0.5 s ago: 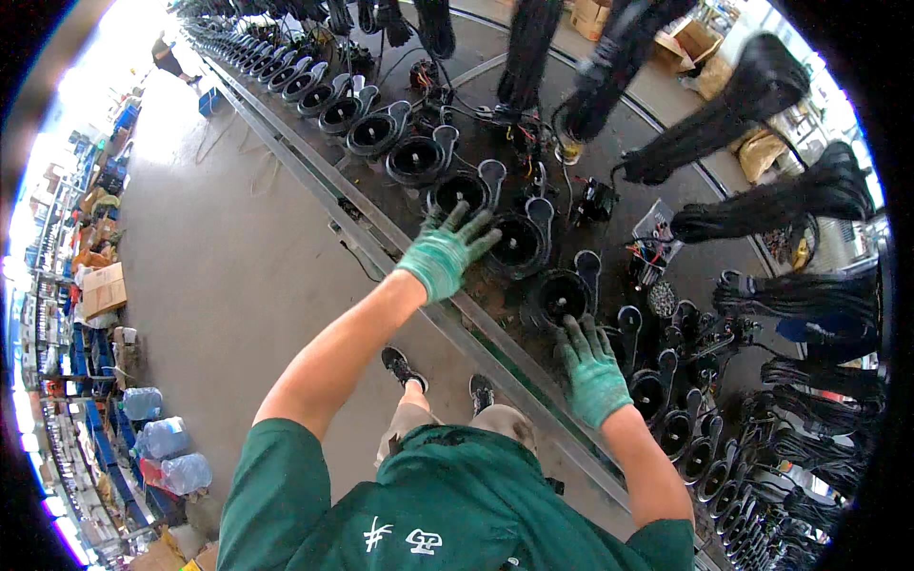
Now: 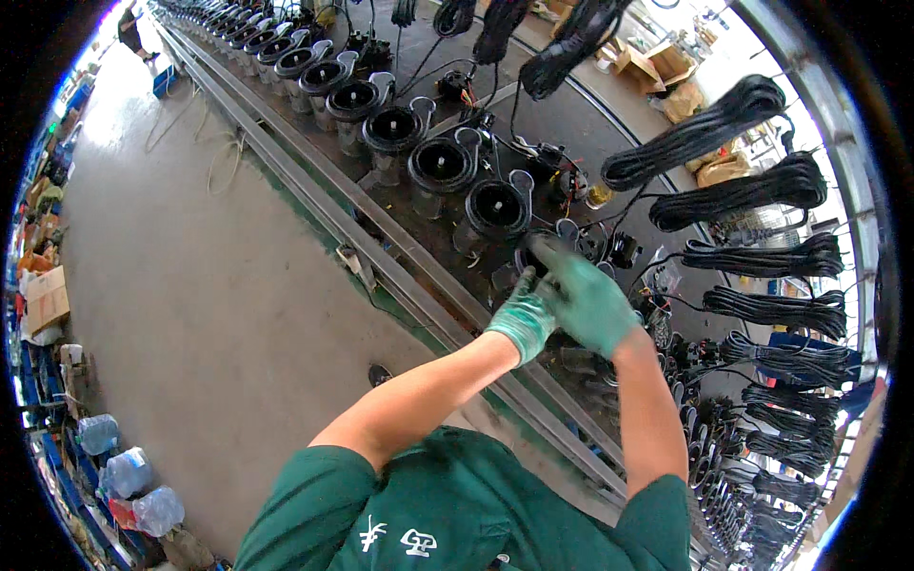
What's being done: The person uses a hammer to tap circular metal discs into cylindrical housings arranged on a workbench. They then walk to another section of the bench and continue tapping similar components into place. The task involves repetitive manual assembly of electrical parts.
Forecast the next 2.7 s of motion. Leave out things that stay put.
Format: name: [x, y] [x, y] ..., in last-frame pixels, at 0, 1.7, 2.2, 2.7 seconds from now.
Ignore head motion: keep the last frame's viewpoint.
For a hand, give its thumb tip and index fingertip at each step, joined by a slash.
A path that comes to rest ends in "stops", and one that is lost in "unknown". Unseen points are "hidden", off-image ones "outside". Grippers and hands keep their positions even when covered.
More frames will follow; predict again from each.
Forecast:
left hand: [552, 324]/[568, 298] [381, 148]/[401, 144] [268, 166]/[290, 152] [255, 87]/[280, 56]
right hand: [545, 289]/[540, 245] [296, 94]/[298, 63] [307, 105]/[310, 74] [309, 111]/[308, 79]

